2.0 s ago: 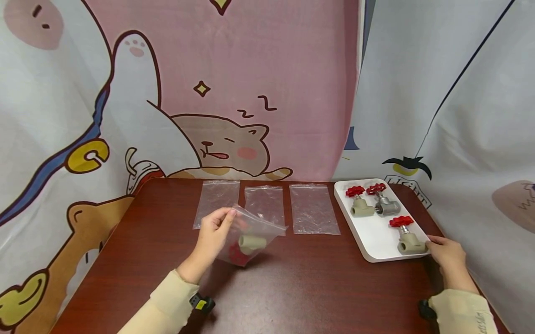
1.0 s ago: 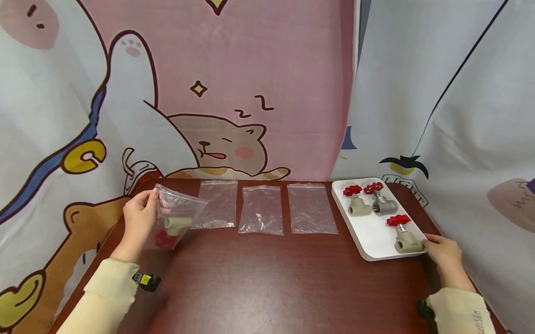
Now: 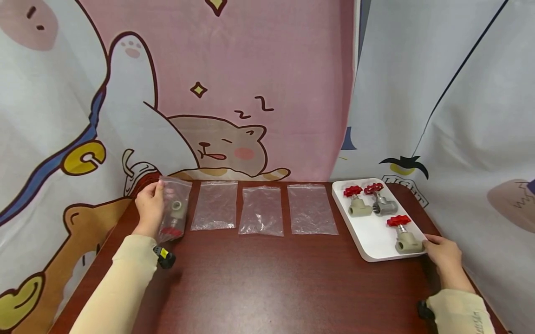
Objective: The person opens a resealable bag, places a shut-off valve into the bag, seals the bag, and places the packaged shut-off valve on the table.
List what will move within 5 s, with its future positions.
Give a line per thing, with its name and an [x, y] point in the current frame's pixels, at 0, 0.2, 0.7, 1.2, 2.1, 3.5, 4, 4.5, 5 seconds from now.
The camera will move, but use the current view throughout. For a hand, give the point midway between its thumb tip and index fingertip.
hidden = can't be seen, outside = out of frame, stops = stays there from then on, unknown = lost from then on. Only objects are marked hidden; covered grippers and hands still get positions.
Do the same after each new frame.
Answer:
left hand: [168, 182] [169, 184] [174, 188] [175, 220] [159, 215] [169, 197] [201, 201] [203, 213] [201, 218]

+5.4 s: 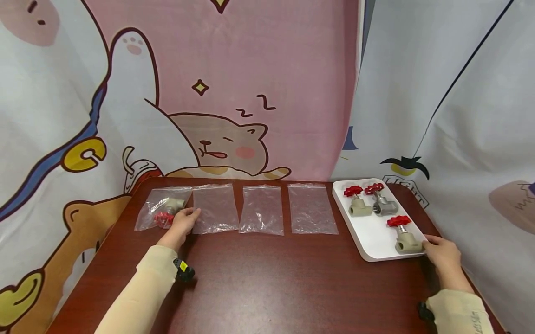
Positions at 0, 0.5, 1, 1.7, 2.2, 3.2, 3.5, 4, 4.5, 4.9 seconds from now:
clear resealable plastic bag: [215, 209] [212, 209] [207, 205] [217, 212] [228, 223] [245, 235] [246, 237] [245, 233] [251, 239] [251, 243]
left hand: [202, 211] [202, 206] [200, 196] [211, 198] [223, 206] [243, 218] [245, 219] [241, 217] [252, 227] [262, 232]
right hand: [435, 239] [435, 238] [435, 239] [433, 239] [403, 217] [285, 209] [280, 209] [281, 217] [278, 229] [274, 235]

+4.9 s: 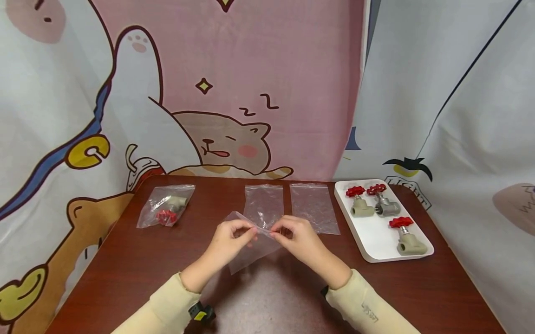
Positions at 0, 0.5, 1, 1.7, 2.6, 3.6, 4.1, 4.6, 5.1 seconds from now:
clear resealable plastic bag: [252, 242] [243, 245] [247, 249] [253, 240] [246, 243] [246, 244] [241, 237] [250, 240] [249, 239]
left hand: [264, 231] [266, 236] [266, 236] [260, 242] [255, 210] [261, 215] [265, 220] [256, 215] [250, 213]
right hand: [275, 234] [270, 235] [269, 236] [283, 222] [280, 227] [271, 226] [265, 236] [275, 229] [320, 210]

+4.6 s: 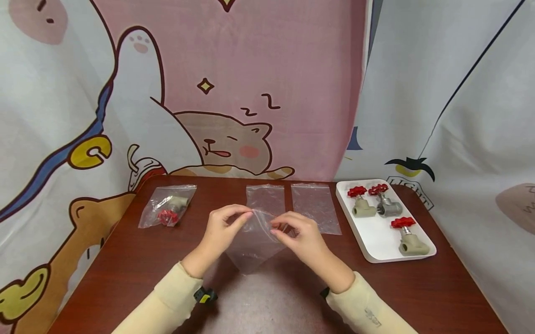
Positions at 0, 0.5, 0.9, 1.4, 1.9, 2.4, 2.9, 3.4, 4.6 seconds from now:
beige shut-off valve with red handwheel: [409, 238] [409, 238] [409, 238] [407, 237] [407, 237] [395, 239] [395, 238] hidden [392, 219]
right hand: [276, 230] [322, 210] [371, 210] [418, 221] [413, 231] [411, 231] [410, 236] unknown

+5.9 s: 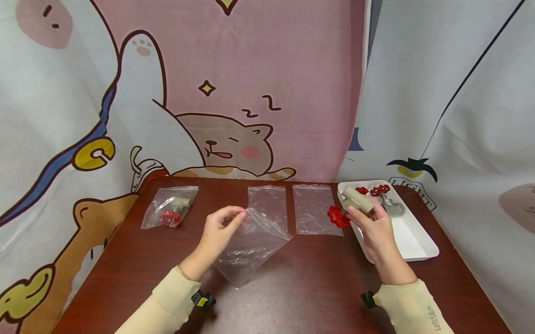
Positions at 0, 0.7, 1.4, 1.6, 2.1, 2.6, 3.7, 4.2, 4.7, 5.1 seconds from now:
clear resealable plastic bag: [250, 246] [252, 245] [255, 246] [255, 246] [260, 252] [258, 248] [251, 240] [249, 234] [250, 236] [254, 241]
beige shut-off valve with red handwheel: [350, 207] [316, 210] [291, 213] [290, 212] [284, 217] [281, 229] [275, 228] [268, 233] [266, 236] [264, 241]
left hand: [251, 215] [255, 213] [257, 212] [258, 212] [260, 214] [260, 214] [263, 216] [265, 215] [262, 214] [258, 215]
right hand: [360, 202] [325, 205] [300, 213] [298, 214] [292, 221] [288, 229] [285, 225] [275, 233] [274, 232] [279, 235]

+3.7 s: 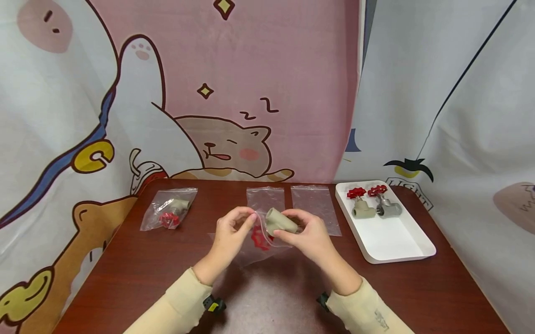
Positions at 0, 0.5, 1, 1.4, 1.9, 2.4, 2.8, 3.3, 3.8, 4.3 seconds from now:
beige shut-off valve with red handwheel: [273, 228] [266, 234] [264, 236] [262, 242] [254, 245] [255, 251] stops
left hand: [262, 217] [264, 216] [261, 214] [256, 215] [252, 213] [252, 216] [256, 217] [256, 217] [263, 220] [263, 220]
right hand: [283, 225] [274, 233] [273, 233] [277, 235] [281, 240] [284, 238] [285, 238] [284, 236] [273, 227] [274, 226]

